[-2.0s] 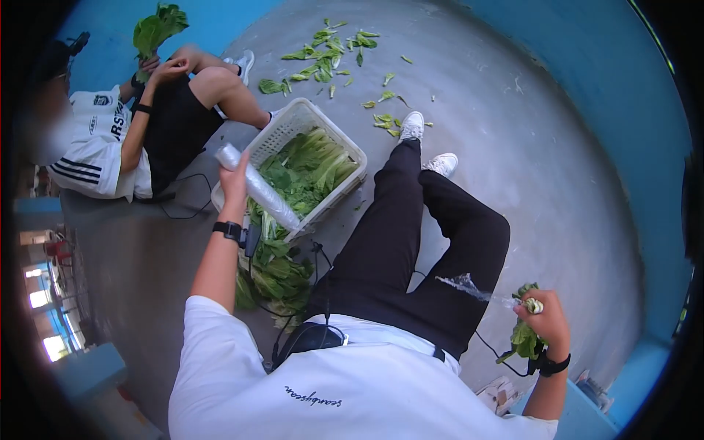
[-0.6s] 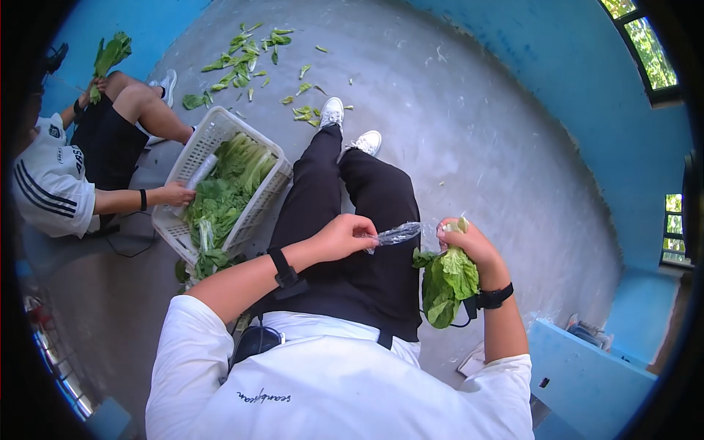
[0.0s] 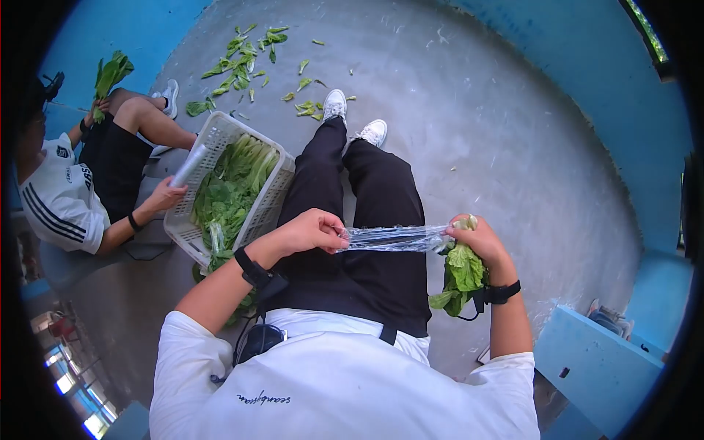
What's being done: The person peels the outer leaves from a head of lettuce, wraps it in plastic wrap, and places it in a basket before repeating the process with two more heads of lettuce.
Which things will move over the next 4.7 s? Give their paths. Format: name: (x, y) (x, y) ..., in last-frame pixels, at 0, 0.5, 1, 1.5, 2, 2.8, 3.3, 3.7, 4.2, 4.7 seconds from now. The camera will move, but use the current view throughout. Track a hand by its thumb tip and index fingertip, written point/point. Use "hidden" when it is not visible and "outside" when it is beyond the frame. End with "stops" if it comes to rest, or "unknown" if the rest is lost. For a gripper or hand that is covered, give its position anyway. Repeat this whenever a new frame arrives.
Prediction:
head of green lettuce: (462, 271) (455, 279) (433, 284) (436, 287) (463, 283) (393, 275) (384, 280) (381, 282) (382, 287) (389, 286)
piece of clear plastic wrap: (396, 239) (391, 236) (376, 233) (381, 235) (390, 238) (371, 231) (379, 232) (378, 230) (384, 235) (399, 229)
left hand: (345, 244)/(345, 242) (349, 236)/(344, 241) (335, 215)/(346, 222) (348, 218)/(346, 211) (351, 230)/(353, 222) (366, 240)/(372, 225) (362, 243)/(372, 227) (368, 248)/(370, 229) (382, 244)/(371, 234) (385, 242)/(376, 236)
right hand: (449, 231)/(451, 233) (437, 245)/(436, 237) (409, 256)/(415, 248) (415, 260)/(419, 253) (452, 246)/(453, 236) (382, 222)/(392, 220) (406, 203)/(390, 212) (391, 220)/(384, 212) (392, 224)/(392, 219) (394, 235)/(397, 225)

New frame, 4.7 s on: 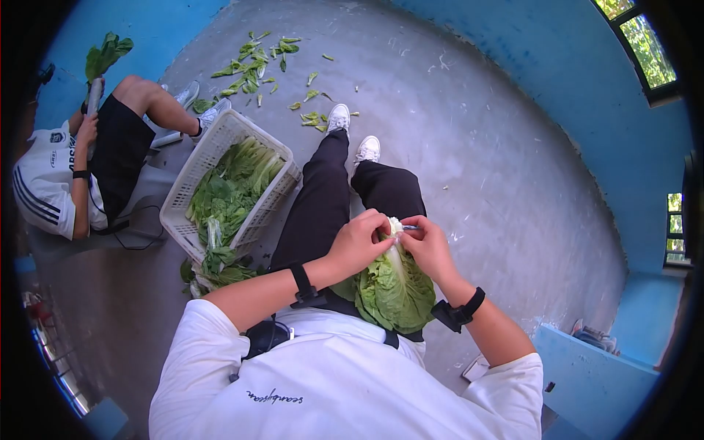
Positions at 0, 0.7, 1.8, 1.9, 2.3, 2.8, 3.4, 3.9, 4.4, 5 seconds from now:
piece of clear plastic wrap: (405, 229) (416, 234) (401, 246) (403, 243) (390, 243) (396, 243) (398, 246) (400, 250) (405, 256) (404, 271)
left hand: (393, 239)/(384, 234) (399, 241)/(391, 234) (395, 239)/(386, 234) (395, 238)/(387, 237) (399, 229)/(397, 234) (392, 234)/(396, 239) (391, 240)/(390, 237) (395, 243)/(394, 243) (390, 245)/(391, 254) (397, 266)/(403, 258)
right hand: (399, 235)/(402, 226) (428, 232)/(425, 231) (394, 250)/(398, 250) (395, 248)/(399, 247) (394, 236)/(389, 235) (412, 235)/(409, 233) (401, 246)/(408, 239) (407, 259)/(410, 241) (410, 273)/(411, 246) (403, 291)/(407, 258)

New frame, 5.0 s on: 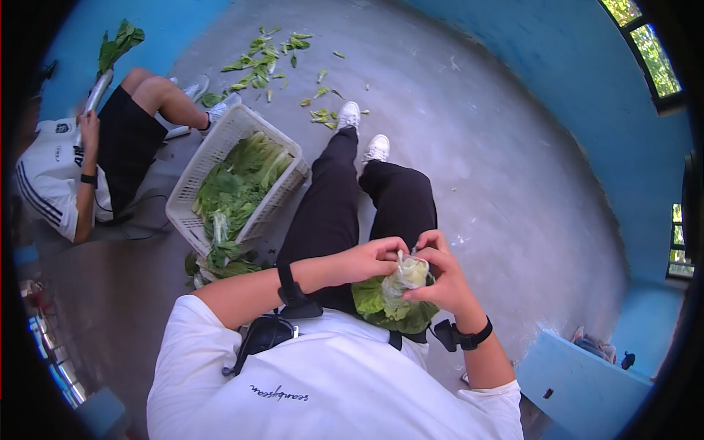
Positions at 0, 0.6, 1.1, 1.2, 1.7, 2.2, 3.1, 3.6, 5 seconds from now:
head of green lettuce: (399, 294) (391, 287) (384, 254) (384, 260) (383, 265) (379, 242) (377, 241) (381, 279) (373, 274)
piece of clear plastic wrap: (407, 275) (405, 255) (379, 230) (378, 235) (384, 236) (384, 221) (373, 219) (383, 240) (380, 242)
left hand: (401, 270)/(407, 262) (394, 251)/(389, 235) (390, 260)/(383, 208) (386, 267)/(385, 209) (382, 268)/(385, 207) (390, 246)/(388, 206) (386, 249)/(378, 192) (365, 259)/(389, 224) (388, 262)/(382, 229)
right hand: (405, 295)/(411, 263) (398, 273)/(404, 243) (405, 221)/(393, 208) (407, 223)/(392, 212) (417, 229)/(412, 220) (414, 220)/(419, 213) (391, 234)/(396, 210) (403, 249)/(407, 239) (404, 262)/(409, 254)

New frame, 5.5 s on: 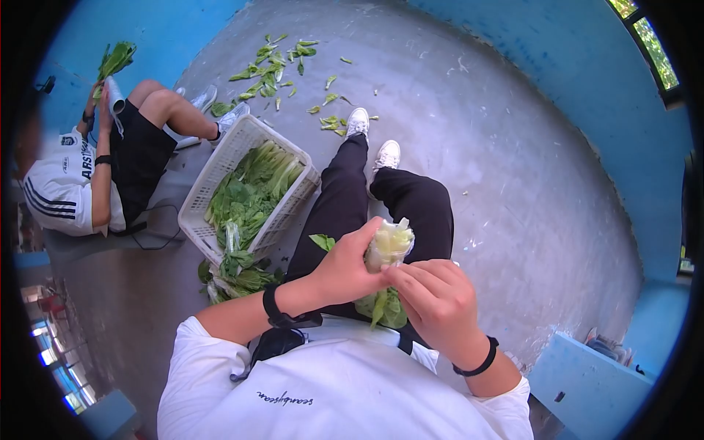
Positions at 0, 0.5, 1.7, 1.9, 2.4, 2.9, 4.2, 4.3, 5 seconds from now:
head of green lettuce: (383, 275) (381, 284) (390, 281) (385, 272) (373, 262) (378, 277) (377, 271) (381, 270) (375, 252)
piece of clear plastic wrap: (388, 252) (390, 262) (399, 249) (389, 228) (374, 217) (396, 240) (404, 239) (409, 242) (393, 224)
left hand: (400, 272)/(393, 240) (392, 285)/(392, 237) (394, 294)/(400, 229) (386, 281)/(387, 218) (385, 265)/(375, 213) (383, 290)/(382, 209) (387, 271)/(385, 217) (388, 276)/(387, 219) (385, 251)/(381, 201)
right hand: (402, 285)/(393, 269) (399, 273)/(411, 245) (435, 244)/(446, 195) (418, 280)/(431, 218) (378, 298)/(391, 236) (421, 241)/(418, 236) (427, 241)/(434, 232) (431, 234)/(436, 227) (423, 243)/(417, 224)

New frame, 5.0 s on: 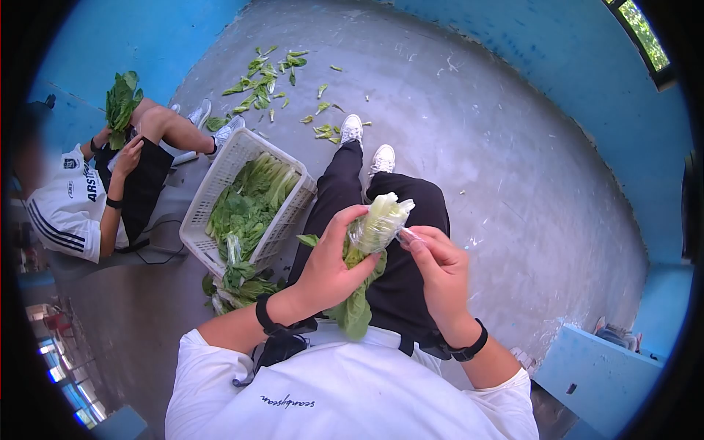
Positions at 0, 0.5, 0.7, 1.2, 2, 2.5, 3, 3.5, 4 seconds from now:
head of green lettuce: (364, 257) (355, 233) (356, 235) (356, 270) (392, 267) (391, 239) (388, 240) (367, 272) (370, 245)
piece of clear plastic wrap: (381, 229) (372, 218) (374, 220) (373, 231) (431, 225) (418, 220) (419, 210) (391, 236) (388, 221)
left hand: (375, 256)/(367, 207) (363, 239)/(372, 202) (362, 237)/(373, 200) (364, 263)/(368, 208) (379, 308)/(380, 220) (371, 273)/(366, 230) (379, 278)/(371, 221) (339, 280)/(382, 235) (381, 268)/(376, 240)
right hand: (411, 246)/(404, 228) (356, 284)/(381, 226) (357, 288)/(376, 228) (399, 241)/(397, 215) (416, 230)/(416, 218) (396, 227)/(398, 205) (403, 210)/(410, 202) (372, 257)/(368, 236) (370, 234)/(365, 213)

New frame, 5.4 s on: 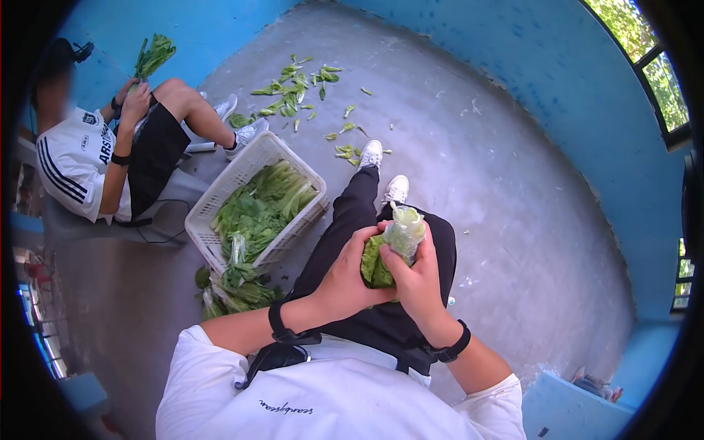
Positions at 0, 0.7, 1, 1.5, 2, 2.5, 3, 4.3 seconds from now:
head of green lettuce: (389, 251) (420, 294) (528, 267) (574, 278) (424, 320) (349, 314) (351, 309) (362, 299)
piece of clear plastic wrap: (404, 235) (468, 246) (591, 241) (620, 263) (468, 261) (360, 277) (359, 276) (375, 274)
left hand: (397, 288)/(382, 231) (370, 234)/(379, 234) (468, 231)/(465, 231) (520, 246)/(523, 244) (434, 273)/(430, 215) (370, 318)/(372, 260) (362, 309)/(371, 260) (369, 307)/(385, 258)
right hand: (382, 250)/(395, 218) (461, 263)/(453, 225) (580, 255)/(575, 226) (612, 267)/(613, 239) (454, 286)/(449, 252) (363, 302)/(364, 269) (379, 286)/(382, 270) (408, 272)/(405, 268)

